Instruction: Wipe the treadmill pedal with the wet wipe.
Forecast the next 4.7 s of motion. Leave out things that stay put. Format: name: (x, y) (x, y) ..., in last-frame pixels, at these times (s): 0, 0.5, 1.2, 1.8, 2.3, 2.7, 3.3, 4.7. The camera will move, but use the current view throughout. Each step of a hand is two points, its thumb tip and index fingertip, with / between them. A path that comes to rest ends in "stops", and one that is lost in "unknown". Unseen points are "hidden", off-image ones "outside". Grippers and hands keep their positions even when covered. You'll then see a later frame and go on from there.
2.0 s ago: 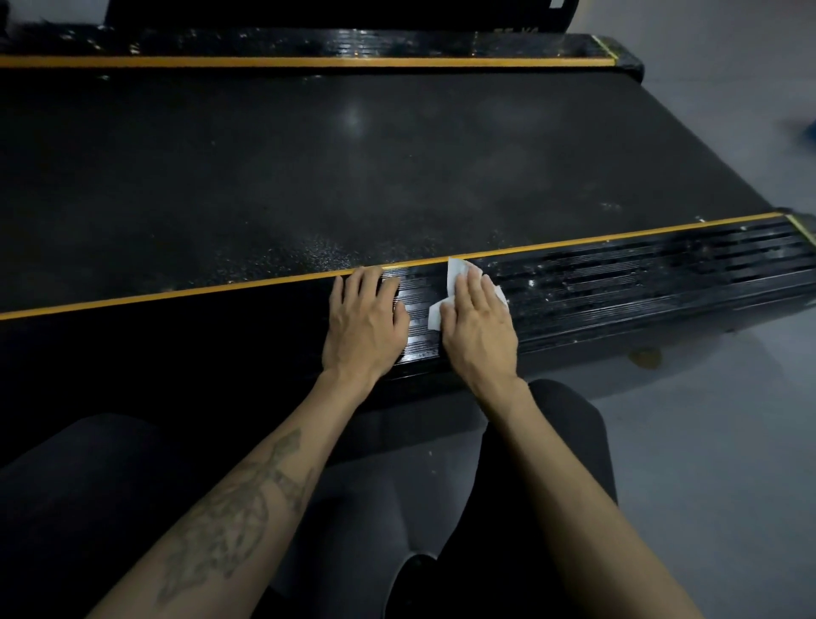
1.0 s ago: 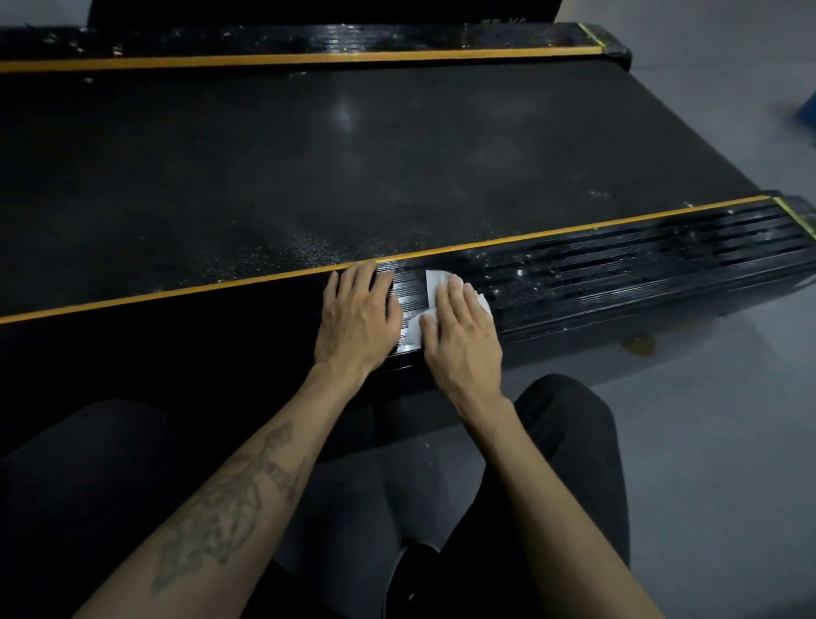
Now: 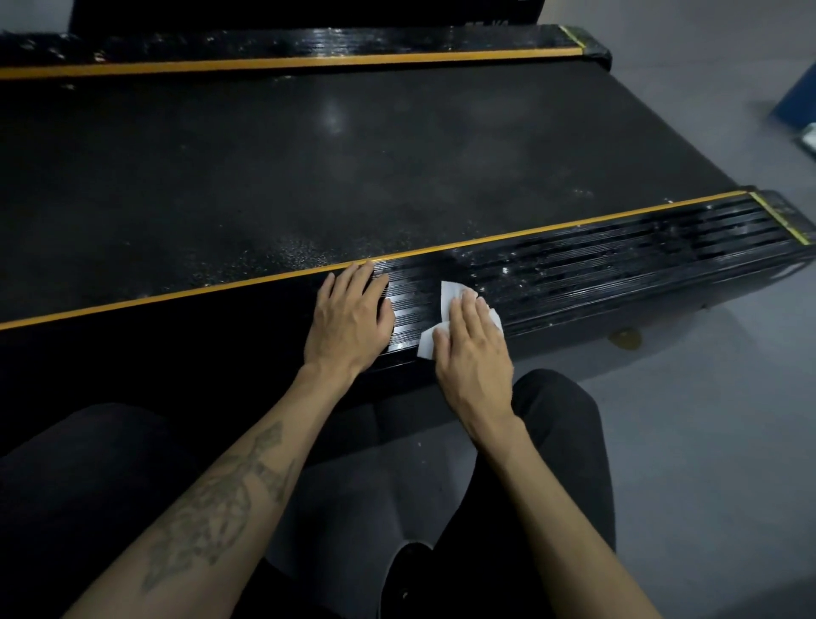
white wet wipe: (458, 316) (447, 319) (461, 325) (455, 315) (457, 317) (467, 320) (487, 313) (506, 307)
left hand: (383, 300)/(379, 274) (382, 299)/(378, 277) (381, 299)/(378, 276) (383, 300)/(378, 277) (403, 286)/(394, 275) (422, 294)/(410, 265) (433, 287)/(418, 265) (443, 286)/(425, 260)
right hand: (444, 324)/(462, 302) (435, 326)/(451, 300) (452, 331)/(466, 309) (448, 319)/(455, 298) (454, 329)/(456, 310) (464, 337)/(468, 313) (473, 336)/(475, 301) (492, 326)/(495, 297)

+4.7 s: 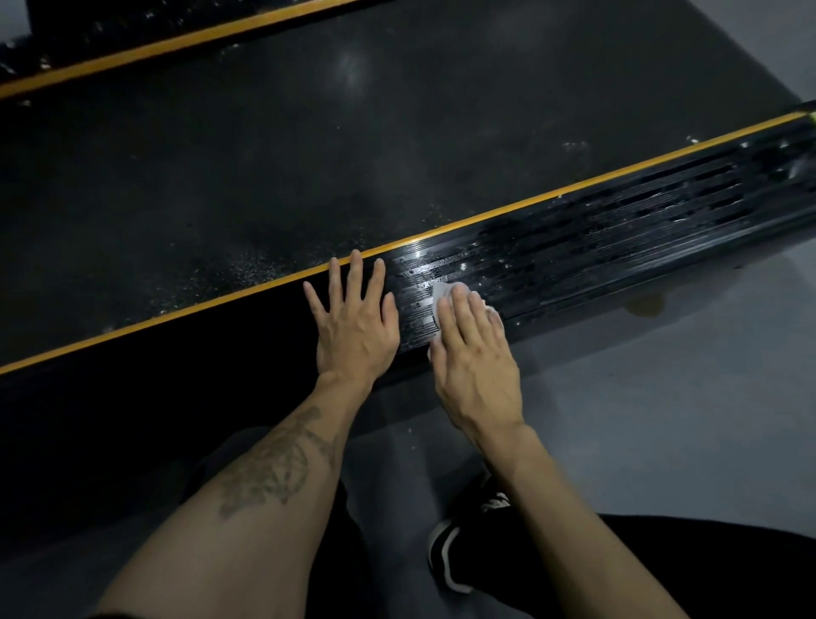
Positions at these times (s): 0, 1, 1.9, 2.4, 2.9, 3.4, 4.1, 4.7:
white wet wipe: (460, 313) (442, 303) (464, 298) (446, 294) (436, 276) (451, 274) (435, 256) (416, 255)
left hand: (389, 296)/(375, 262) (392, 290)/(378, 257) (389, 287)/(377, 256) (388, 286)/(376, 257) (381, 313)/(369, 270) (379, 308)/(367, 265) (380, 298)/(365, 259) (379, 296)/(366, 258)
right hand: (442, 338)/(451, 299) (425, 324)/(433, 287) (444, 321)/(458, 286) (425, 317)/(432, 283) (419, 300)/(425, 270) (428, 298)/(444, 264) (415, 282)/(421, 249) (398, 279)/(401, 247)

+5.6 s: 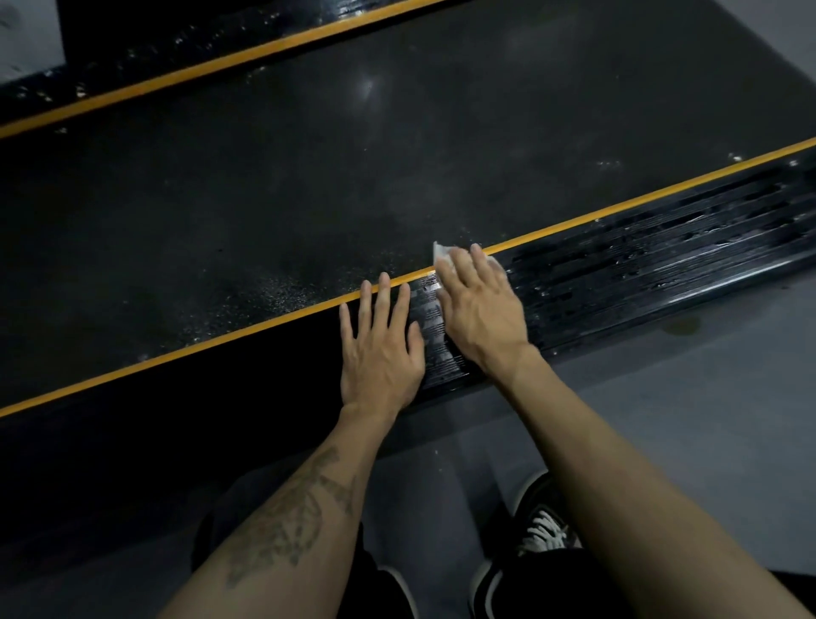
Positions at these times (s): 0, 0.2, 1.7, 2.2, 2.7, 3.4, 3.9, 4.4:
white wet wipe: (463, 267) (461, 281) (460, 274) (478, 263) (486, 273) (500, 271) (490, 259) (513, 259)
left hand: (413, 325)/(398, 285) (413, 324)/(398, 286) (415, 319)/(406, 282) (421, 311)/(406, 298) (430, 308)/(419, 272) (432, 311)/(422, 275) (436, 305)/(426, 274) (446, 302)/(427, 271)
right hand: (444, 288)/(448, 258) (441, 307)/(446, 273) (439, 303)/(440, 274) (455, 286)/(458, 257) (460, 300)/(468, 271) (466, 295)/(477, 268) (466, 281)/(467, 257) (489, 279)/(497, 252)

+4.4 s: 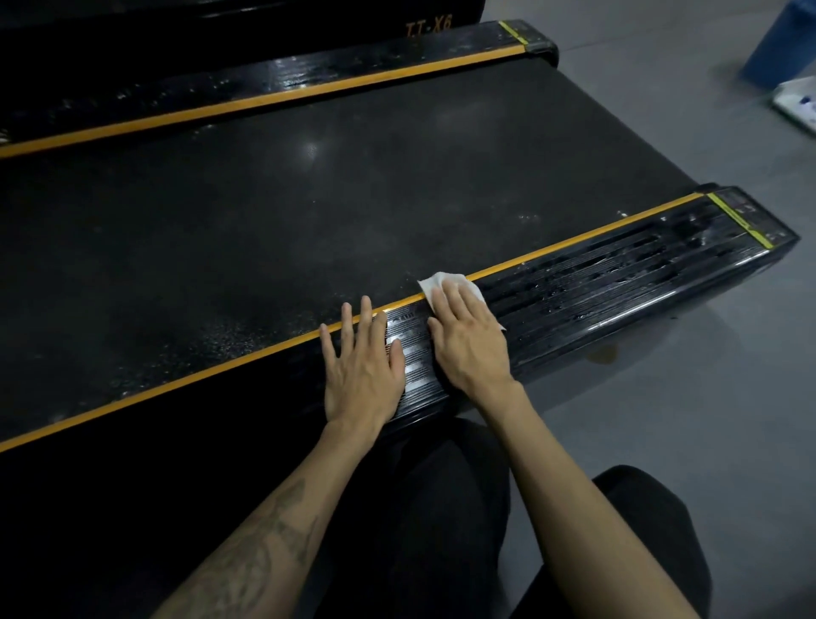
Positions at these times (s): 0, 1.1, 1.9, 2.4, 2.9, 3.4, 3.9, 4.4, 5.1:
white wet wipe: (455, 299) (468, 319) (473, 336) (466, 332) (488, 330) (480, 350) (482, 337) (502, 351) (505, 347)
left hand: (397, 339)/(377, 312) (400, 342)/(383, 310) (412, 349)/(390, 314) (415, 348)/(401, 316) (417, 345)/(403, 313) (423, 347)/(411, 317) (424, 347)/(414, 315) (425, 349)/(414, 316) (431, 350)/(429, 319)
right hand: (435, 316)/(441, 293) (444, 333)/(456, 307) (446, 352)/(458, 327) (444, 350)/(449, 321) (468, 345)/(475, 319) (459, 365)/(467, 337) (465, 352)/(471, 322) (478, 363)/(491, 334) (487, 359)/(496, 330)

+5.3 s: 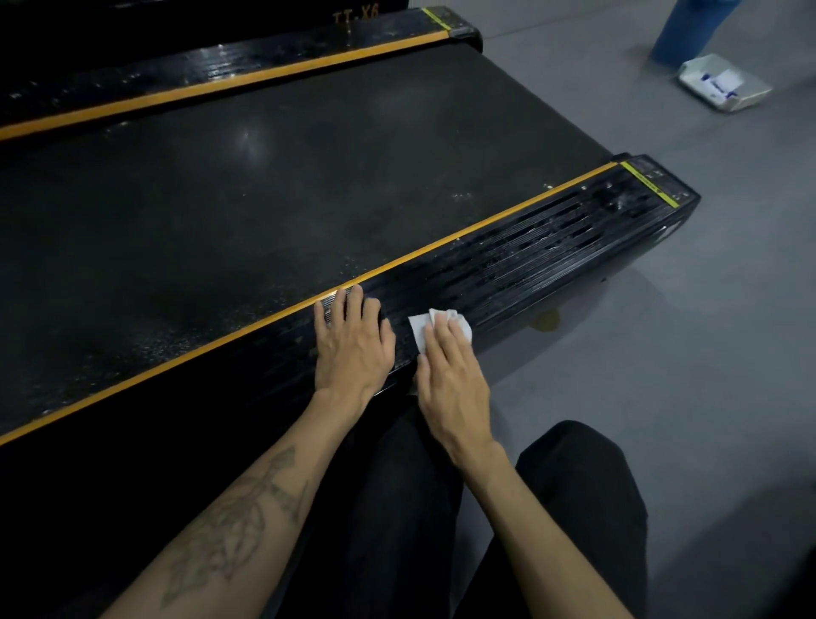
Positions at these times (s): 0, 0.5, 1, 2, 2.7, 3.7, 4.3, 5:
white wet wipe: (441, 332) (468, 312) (470, 317) (475, 301) (471, 294) (456, 283) (446, 288) (444, 280)
left hand: (382, 323)/(371, 309) (395, 314)/(376, 289) (399, 311)/(377, 282) (399, 303)/(384, 272) stops
right hand: (428, 353)/(435, 322) (454, 326)/(461, 297) (447, 334)/(461, 305) (451, 313)/(462, 285) (447, 305)/(458, 277) (436, 292)/(438, 269) (422, 296)/(426, 276) (419, 291)/(420, 266)

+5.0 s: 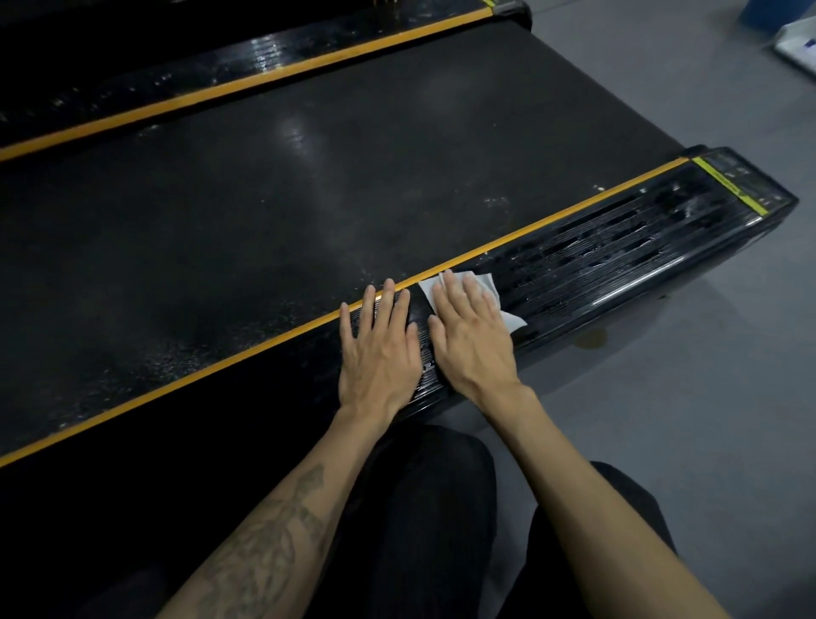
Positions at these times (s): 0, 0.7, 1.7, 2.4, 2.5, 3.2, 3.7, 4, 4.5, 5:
white wet wipe: (465, 301) (460, 286) (438, 274) (438, 274) (454, 265) (463, 261) (473, 269) (486, 265) (476, 266) (499, 270)
left hand: (411, 324)/(400, 291) (409, 324)/(398, 292) (412, 323)/(400, 294) (414, 322)/(401, 293) (414, 321)/(400, 292) (414, 319)/(401, 292) (422, 322)/(406, 290) (423, 321)/(411, 290) (424, 315)/(411, 298) (431, 314)/(428, 284)
right hand: (436, 315)/(441, 284) (428, 316)/(436, 281) (427, 296)/(429, 269) (432, 291)/(430, 270) (442, 281)/(442, 259) (452, 273)/(455, 253) (454, 291)/(463, 267) (466, 280)/(475, 256) (461, 284)/(464, 259) (475, 285)/(489, 259)

